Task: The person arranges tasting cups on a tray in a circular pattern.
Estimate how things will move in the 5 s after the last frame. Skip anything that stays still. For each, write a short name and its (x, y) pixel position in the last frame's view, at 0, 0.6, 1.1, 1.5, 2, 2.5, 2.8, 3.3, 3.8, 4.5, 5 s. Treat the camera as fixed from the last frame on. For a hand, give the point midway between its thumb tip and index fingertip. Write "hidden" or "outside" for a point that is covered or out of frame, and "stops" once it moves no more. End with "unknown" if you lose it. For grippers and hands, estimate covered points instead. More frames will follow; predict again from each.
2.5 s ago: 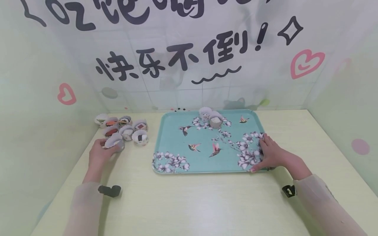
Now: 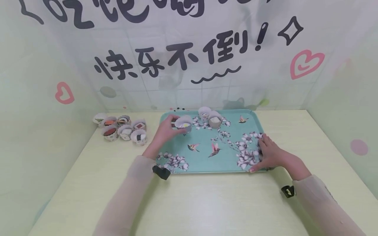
small paper tasting cup with pale yellow food: (184, 124) (203, 125) (212, 128) (216, 127) (220, 126) stops
left hand: (178, 124) (197, 127) (206, 128) (210, 126) (213, 127) (214, 126) (214, 127) (214, 126) (211, 125) (206, 123) (200, 120)

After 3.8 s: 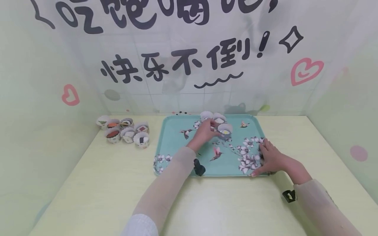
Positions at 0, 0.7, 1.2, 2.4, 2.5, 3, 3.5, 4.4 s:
left hand: (213, 129) (208, 126) (202, 124) (174, 114) (171, 113) (157, 116) (146, 121) (132, 131)

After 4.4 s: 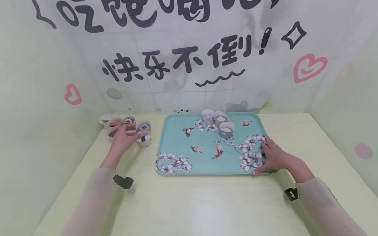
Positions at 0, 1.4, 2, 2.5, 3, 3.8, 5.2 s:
small paper tasting cup with black-and-white sushi: (144, 138) (144, 138) (146, 137) (147, 137) (148, 137) (149, 133) (173, 131)
left hand: (133, 129) (136, 137) (138, 137) (140, 137) (140, 136) (142, 132) (166, 130)

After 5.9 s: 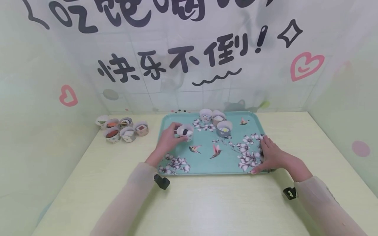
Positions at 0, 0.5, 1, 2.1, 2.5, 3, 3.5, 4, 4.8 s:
small paper tasting cup with black-and-white sushi: (185, 132) (195, 133) (205, 135) (221, 138) stops
left hand: (180, 131) (189, 132) (200, 133) (215, 137) (216, 137) (218, 136) (217, 136) (215, 134) (206, 129)

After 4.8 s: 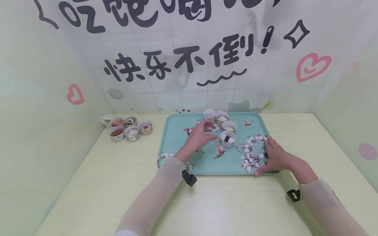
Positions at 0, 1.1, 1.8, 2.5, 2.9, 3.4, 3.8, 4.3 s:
left hand: (210, 129) (183, 124) (164, 122) (145, 118) (131, 116) (119, 120) (110, 123) (106, 127)

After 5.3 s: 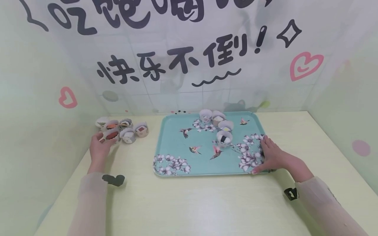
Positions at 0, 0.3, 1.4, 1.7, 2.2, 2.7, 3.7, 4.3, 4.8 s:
small paper tasting cup with dark red food: (112, 136) (112, 136) (112, 137) (111, 137) (110, 138) (105, 139) (105, 132) (110, 129) (124, 128)
left hand: (103, 135) (104, 134) (106, 135) (105, 136) (102, 138) (97, 138) (96, 132) (103, 128) (117, 125)

